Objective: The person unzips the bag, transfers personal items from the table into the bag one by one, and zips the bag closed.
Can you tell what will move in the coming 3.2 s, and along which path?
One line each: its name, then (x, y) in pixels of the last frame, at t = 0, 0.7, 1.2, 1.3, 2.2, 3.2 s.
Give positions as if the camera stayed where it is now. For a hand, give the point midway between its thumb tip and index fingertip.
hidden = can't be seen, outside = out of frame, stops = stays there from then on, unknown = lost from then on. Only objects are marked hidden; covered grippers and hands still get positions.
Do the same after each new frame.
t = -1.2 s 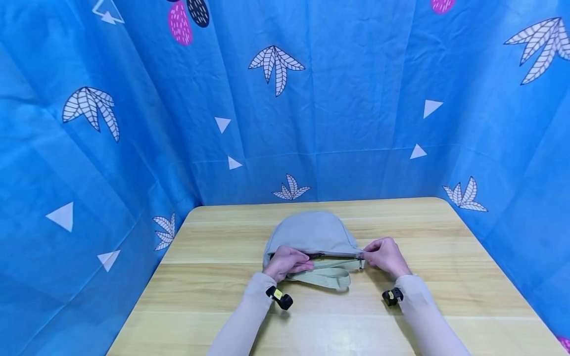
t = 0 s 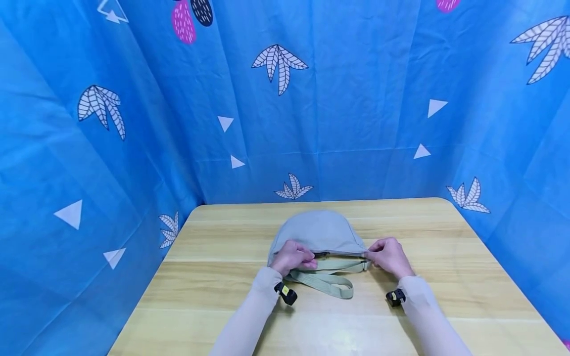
left hand: (312, 258) (307, 260) (302, 261) (300, 261) (297, 254) (264, 251)
right hand: (363, 256) (364, 256) (365, 256) (365, 256) (370, 254) (377, 256)

